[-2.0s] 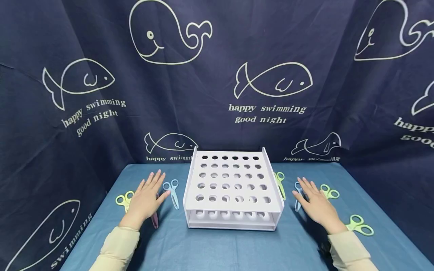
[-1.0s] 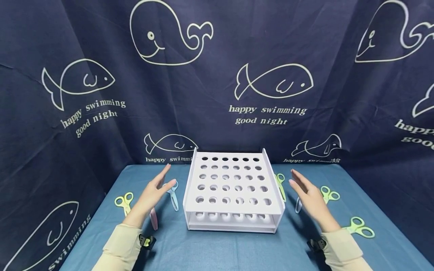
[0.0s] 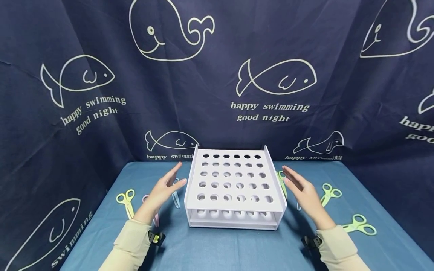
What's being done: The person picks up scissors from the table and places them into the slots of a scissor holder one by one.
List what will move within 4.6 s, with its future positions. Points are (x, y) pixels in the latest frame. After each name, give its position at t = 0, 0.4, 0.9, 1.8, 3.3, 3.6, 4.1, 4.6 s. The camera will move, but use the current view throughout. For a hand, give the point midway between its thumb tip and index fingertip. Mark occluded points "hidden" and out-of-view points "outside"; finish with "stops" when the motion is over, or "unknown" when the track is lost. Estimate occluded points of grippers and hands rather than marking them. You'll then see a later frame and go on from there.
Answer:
left hand: (187, 172) (190, 173) (192, 174) (194, 175) stops
right hand: (289, 173) (287, 175) (284, 177) (283, 178) (285, 177) (291, 178) (297, 183) (306, 185)

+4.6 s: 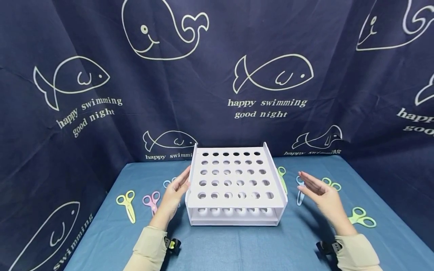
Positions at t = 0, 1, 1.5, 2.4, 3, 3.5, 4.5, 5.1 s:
right hand: (305, 180) (328, 186) (335, 188) (347, 191) (351, 195) (352, 197) (360, 198) (366, 199)

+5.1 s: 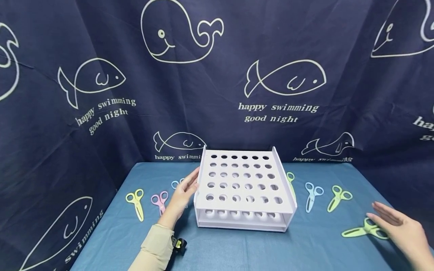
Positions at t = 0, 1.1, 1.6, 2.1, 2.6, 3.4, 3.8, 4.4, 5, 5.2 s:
right hand: (379, 208) (386, 211) (388, 215) (388, 220) (384, 224) (379, 227) (380, 228) (383, 228) (386, 230) (388, 231)

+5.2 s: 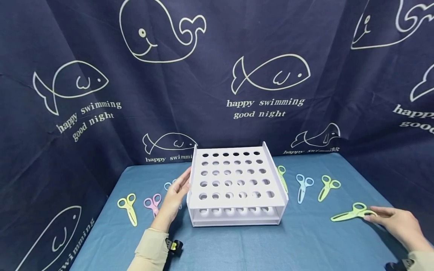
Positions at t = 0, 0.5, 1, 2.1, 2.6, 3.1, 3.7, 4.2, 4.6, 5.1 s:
light green scissors: (353, 213) (354, 214) (353, 212) (355, 208) (353, 206) (350, 204) (347, 201) (343, 198) (343, 195) (339, 189)
right hand: (375, 217) (376, 217) (376, 214) (377, 212) (379, 207) (377, 203) (372, 199) (367, 197) (367, 193) (362, 186)

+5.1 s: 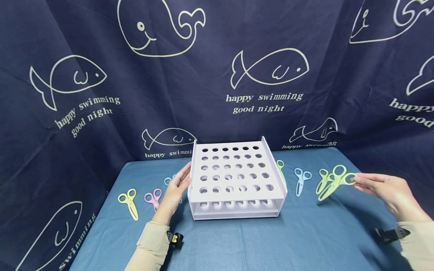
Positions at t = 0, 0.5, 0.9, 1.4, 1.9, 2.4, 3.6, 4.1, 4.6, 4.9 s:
light green scissors: (336, 182) (330, 177) (323, 175) (317, 170) (313, 165) (310, 159) (298, 141) (292, 133) (284, 130) (279, 127)
right hand: (359, 179) (352, 173) (345, 171) (336, 166) (333, 160) (330, 153) (317, 133) (309, 124) (301, 120) (294, 117)

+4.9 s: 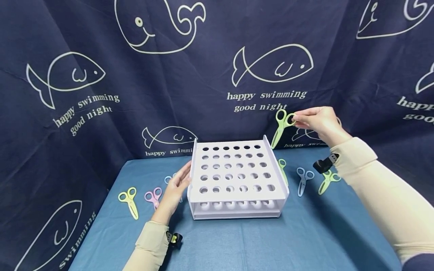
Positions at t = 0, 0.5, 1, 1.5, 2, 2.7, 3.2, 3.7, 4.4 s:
light green scissors: (281, 126) (272, 126) (264, 126) (259, 127) (255, 129) (251, 136) (250, 138) stops
right hand: (297, 116) (289, 115) (279, 117) (273, 117) (268, 120) (264, 127) (263, 131) (262, 132) (261, 134)

